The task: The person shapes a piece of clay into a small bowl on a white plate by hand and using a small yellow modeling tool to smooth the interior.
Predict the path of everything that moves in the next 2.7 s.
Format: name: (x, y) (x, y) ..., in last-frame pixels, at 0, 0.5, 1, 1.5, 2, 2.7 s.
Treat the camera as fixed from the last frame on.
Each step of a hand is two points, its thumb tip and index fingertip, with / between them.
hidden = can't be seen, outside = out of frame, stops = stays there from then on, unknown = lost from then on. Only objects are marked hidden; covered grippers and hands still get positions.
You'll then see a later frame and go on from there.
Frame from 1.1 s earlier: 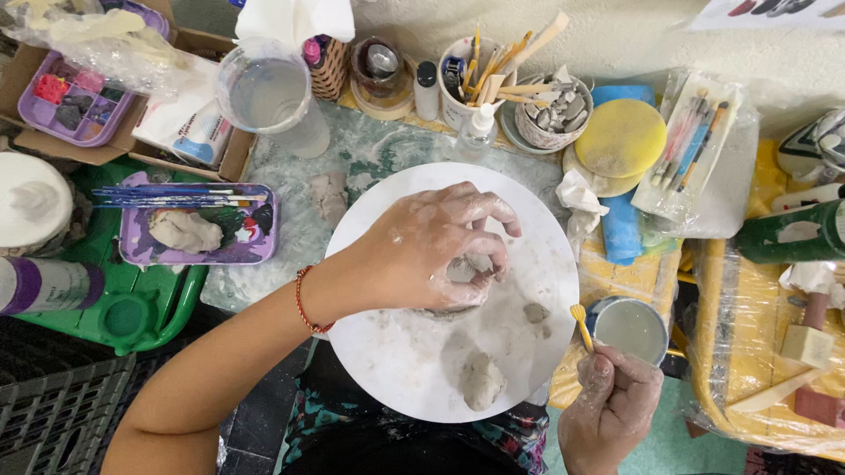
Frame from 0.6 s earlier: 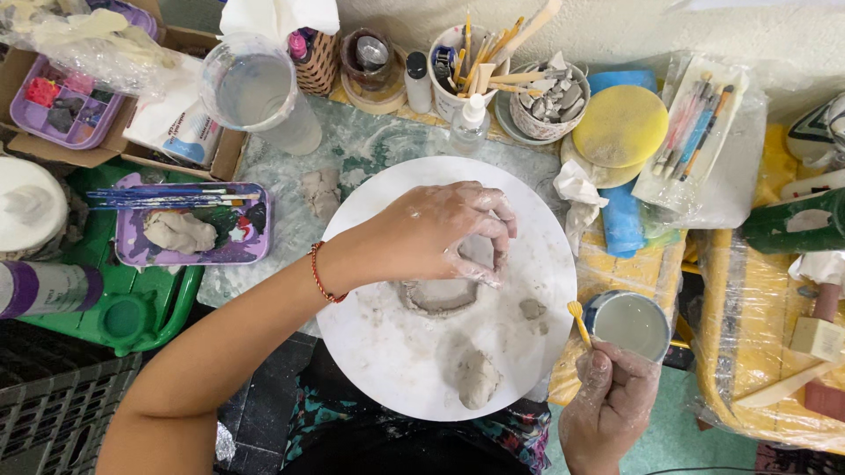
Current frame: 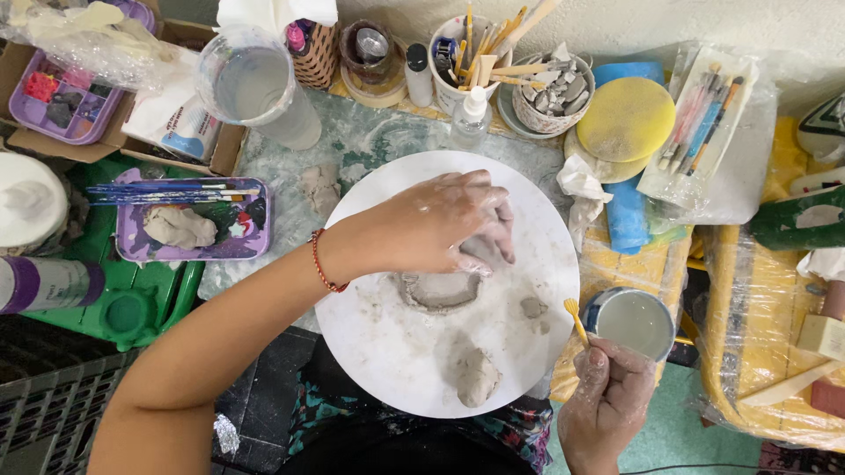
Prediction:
small yellow modeling tool: (577, 322) (575, 320) (573, 321) (562, 320) (555, 315) (583, 279)
left hand: (485, 284)/(495, 265) (485, 273)/(476, 258) (471, 291)/(450, 259) (455, 271)/(475, 253) (447, 258)/(468, 253) (381, 315)/(391, 257)
right hand: (595, 355)/(605, 345) (594, 351)/(601, 343) (592, 353)/(598, 346) (584, 350)/(588, 345) (574, 345)/(580, 336) (583, 304)/(600, 309)

